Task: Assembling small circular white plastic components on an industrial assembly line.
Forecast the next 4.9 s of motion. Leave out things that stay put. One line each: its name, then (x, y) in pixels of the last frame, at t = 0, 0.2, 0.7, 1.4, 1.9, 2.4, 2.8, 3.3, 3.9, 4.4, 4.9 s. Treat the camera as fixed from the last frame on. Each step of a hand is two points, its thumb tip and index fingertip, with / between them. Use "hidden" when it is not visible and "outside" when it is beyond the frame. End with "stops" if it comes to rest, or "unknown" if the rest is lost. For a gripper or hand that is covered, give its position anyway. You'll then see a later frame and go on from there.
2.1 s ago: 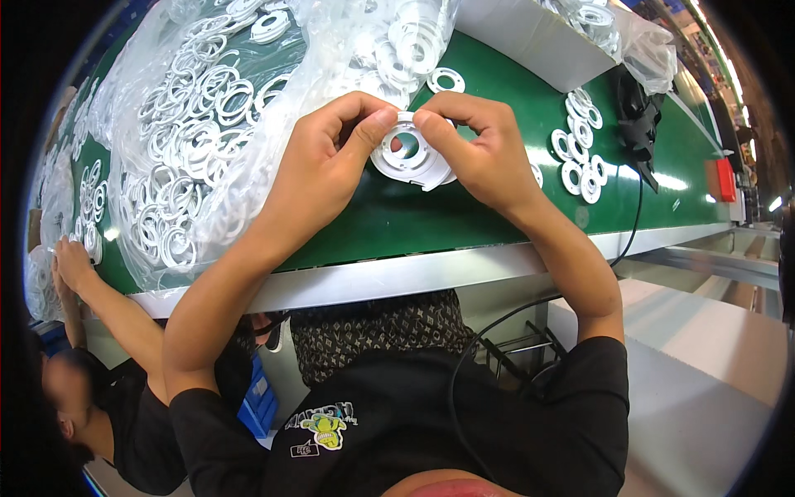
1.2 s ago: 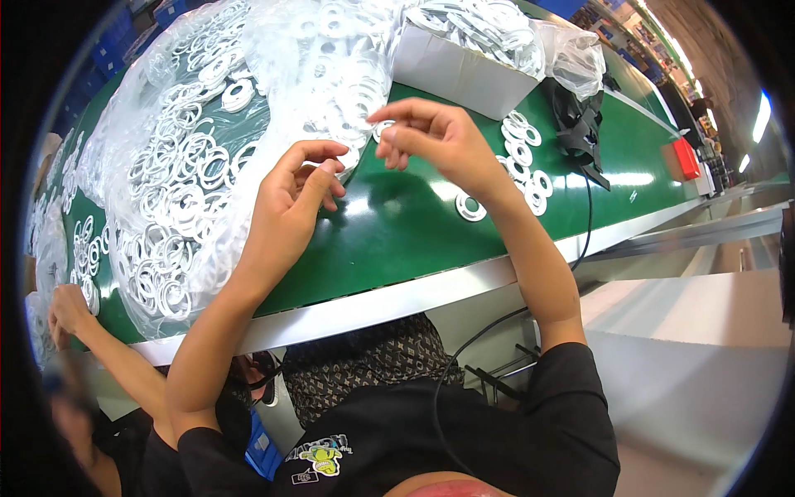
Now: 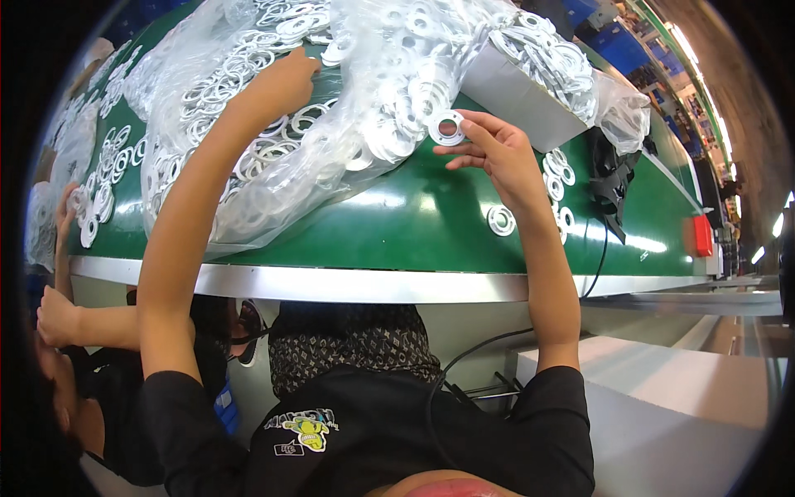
small white flat ring: (447, 127) (439, 140) (461, 113) (410, 169) (421, 193) (416, 169) (398, 162) (391, 165) (401, 152) stops
white plastic base disc: (337, 51) (326, 53) (407, 173) (406, 182) (415, 202) (409, 181) (394, 175) (389, 179) (395, 170) stops
thin white plastic ring: hidden hidden hidden hidden hidden (393, 79) (422, 128) (415, 130) (400, 152) stops
left hand: (297, 80)/(316, 68) (313, 61)/(335, 28) (405, 166)/(427, 140) (412, 141)/(428, 150) (438, 159)/(448, 173) (419, 139)/(431, 144) (404, 136)/(413, 143) (394, 136)/(402, 145) (385, 125)/(414, 127) (386, 135)/(416, 139) (390, 135)/(409, 148)
right hand: (469, 120)/(452, 114) (457, 130)/(442, 121) (481, 115)/(470, 100) (440, 155)/(432, 152) (316, 132)/(323, 119) (425, 74)/(414, 75) (446, 140)/(435, 146) (420, 163)/(429, 112) (410, 178)/(415, 132) (414, 181)/(418, 136) (409, 177)/(425, 134)

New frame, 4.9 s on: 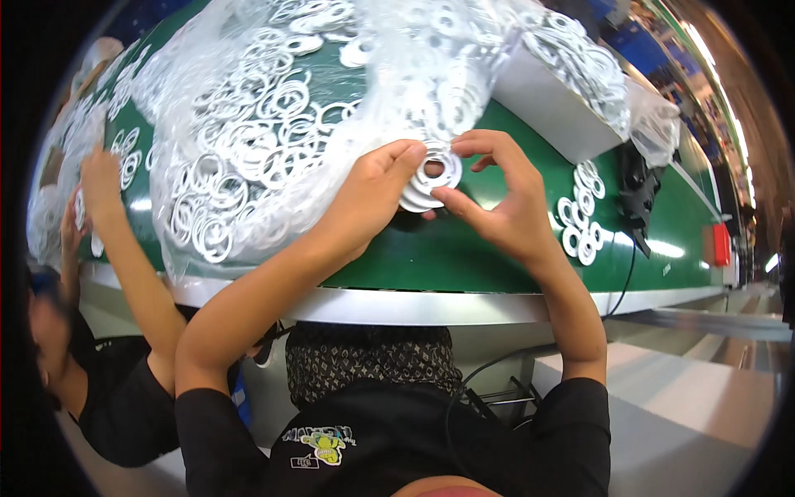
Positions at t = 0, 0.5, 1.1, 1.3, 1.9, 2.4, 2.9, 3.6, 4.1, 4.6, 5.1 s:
small white flat ring: (434, 168) (444, 189) (458, 156) (444, 160) (425, 190) (432, 201) (443, 184) (444, 197) (436, 180) (428, 165) hidden
white plastic base disc: (424, 185) (432, 205) (448, 152) (440, 145) (428, 173) (435, 183) (456, 190) (455, 204) (448, 188) (438, 170) hidden
thin white plastic ring: (435, 169) (443, 192) (460, 160) (446, 162) (425, 193) (432, 203) (442, 187) (444, 199) (436, 182) (427, 168) hidden
left hand: (421, 143)/(440, 157) (438, 163)/(436, 185) (452, 158)/(445, 154) (439, 141)/(439, 142) (428, 155)/(431, 165) (439, 167)/(438, 174) (436, 162)/(441, 160) (441, 172)/(443, 173) (431, 154)/(436, 155) (417, 137)/(428, 140) (329, 116)/(344, 101)
right hand: (442, 192)/(460, 144) (459, 175)/(455, 170) (488, 150)/(478, 157) (460, 184)/(452, 187) (446, 179)/(449, 191) (447, 182)/(438, 194) (469, 166)/(459, 166) (456, 180)/(457, 187) (463, 173)/(456, 186) (455, 167)/(444, 175) (506, 190)/(511, 163)

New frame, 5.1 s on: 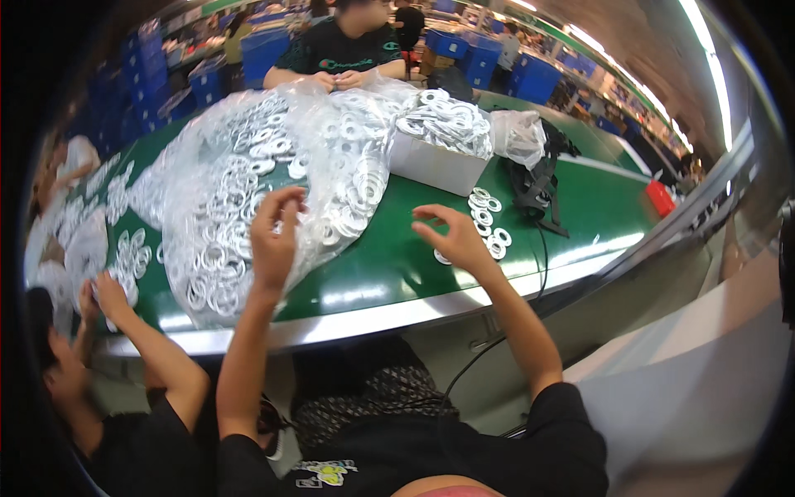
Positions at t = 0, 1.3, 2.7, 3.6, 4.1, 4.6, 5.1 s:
small white flat ring: (443, 253) (471, 263) (390, 243) (364, 218) (351, 199) (358, 202) (374, 213)
white plastic base disc: hidden hidden (403, 251) (385, 227) (354, 214) (356, 217) (370, 229)
thin white plastic ring: hidden hidden hidden (317, 150) (355, 200) (359, 204) (373, 216)
left hand: (293, 204)/(300, 194) (303, 153)/(300, 138) (397, 218)/(415, 226) (364, 200)/(381, 201) (329, 194)/(357, 190) (340, 195)/(360, 195) (364, 199)/(380, 212)
right hand: (417, 229)/(418, 212) (492, 260)/(490, 252) (423, 228)/(417, 210) (332, 156)/(333, 159) (370, 205)/(370, 213) (370, 212)/(375, 220) (377, 202)/(371, 202)

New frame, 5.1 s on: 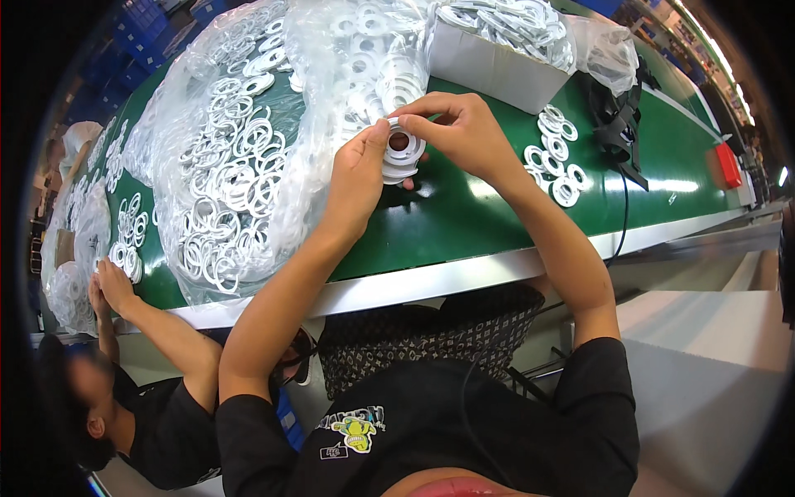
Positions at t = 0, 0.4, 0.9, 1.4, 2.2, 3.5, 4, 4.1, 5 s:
small white flat ring: (399, 142) (400, 151) (398, 151) (388, 119) (405, 144) (410, 139) (417, 139) (424, 138) (406, 138)
white plastic base disc: (396, 159) (395, 164) (392, 164) (373, 114) (396, 131) (423, 128) (430, 128) (435, 129) (418, 139)
thin white plastic ring: (400, 142) (400, 151) (398, 152) (388, 120) (406, 146) (411, 141) (418, 142) (425, 140) (406, 140)
left hand: (384, 120)/(411, 134) (385, 122)/(403, 142) (385, 119)/(399, 142) (363, 105)/(374, 104) (386, 117)/(397, 126) (392, 121)/(402, 126) (397, 122)/(403, 128) (405, 123)/(411, 125) (387, 119)/(396, 128)
right hand: (404, 123)/(397, 121) (406, 129)/(409, 135) (408, 130)/(407, 138) (409, 118)/(404, 125) (404, 119)/(408, 133) (411, 115)/(415, 133) (427, 119)/(431, 128) (429, 116)/(434, 128) (414, 125)/(414, 127)

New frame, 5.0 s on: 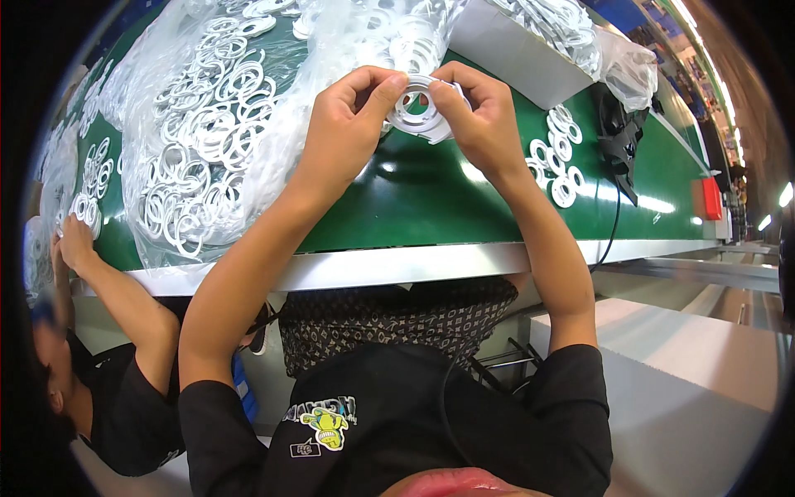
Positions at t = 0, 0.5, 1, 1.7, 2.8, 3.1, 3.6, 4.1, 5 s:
small white flat ring: (416, 104) (406, 104) (426, 98) (421, 112) (427, 102) (424, 103) (411, 106) (407, 114) (405, 92)
white plastic base disc: (430, 108) (417, 109) (436, 100) (429, 123) (438, 100) (433, 103) (426, 114) (420, 124) (415, 96)
thin white plastic ring: (416, 107) (406, 107) (426, 100) (421, 116) (427, 104) (423, 104) (411, 109) (407, 117) (405, 92)
left hand: (402, 80)/(407, 91) (394, 79)/(399, 93) (411, 81)/(424, 76) (413, 88)/(420, 102) (412, 90)/(428, 82) (410, 83)/(427, 89) (405, 80)/(409, 94) (400, 85)/(401, 106) (406, 91)/(407, 76)
right hand: (429, 91)/(426, 94) (423, 89)/(418, 96) (433, 84)/(429, 89) (432, 92)/(436, 110) (416, 92)/(421, 76) (415, 93)/(412, 81) (425, 84)/(413, 82) (416, 95)/(412, 90) (420, 81)/(416, 69)

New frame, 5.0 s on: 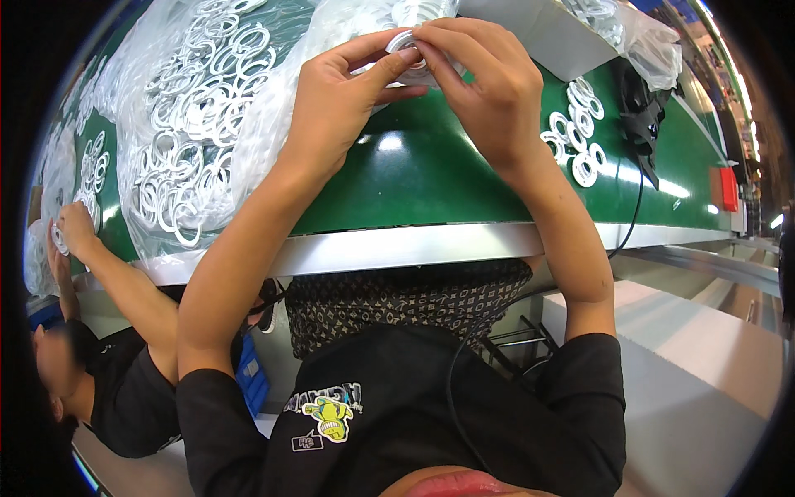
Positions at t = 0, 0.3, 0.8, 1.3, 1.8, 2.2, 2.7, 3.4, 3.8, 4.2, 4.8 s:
small white flat ring: (410, 56) (415, 60) (421, 67) (421, 79) (417, 52) (416, 56) (416, 49) (413, 67) stops
white plastic base disc: (422, 61) (430, 59) (435, 68) (434, 86) (433, 48) (430, 55) (425, 66) (420, 88) stops
thin white plastic ring: (410, 56) (415, 60) (421, 68) (421, 81) (417, 53) (416, 58) (414, 49) (414, 70) (413, 75) (412, 74) (413, 69)
left hand: (412, 55)/(413, 40) (409, 54)/(413, 39) (410, 53)/(421, 44) (405, 56)/(417, 58) (402, 42)/(413, 36) (389, 38)/(411, 44) (418, 50)/(427, 48) (414, 60)/(424, 63) (417, 66)/(418, 57) (409, 72)/(410, 60) (412, 65)/(421, 59)
right hand: (427, 44)/(421, 31) (426, 45)/(426, 31) (427, 54)/(433, 48) (420, 56)/(436, 62) (440, 37)/(441, 14) (443, 42)/(444, 28) (438, 37)/(444, 38) (432, 56)/(429, 43) (433, 58)/(428, 42) (435, 59)/(425, 42) (424, 101)/(412, 43)

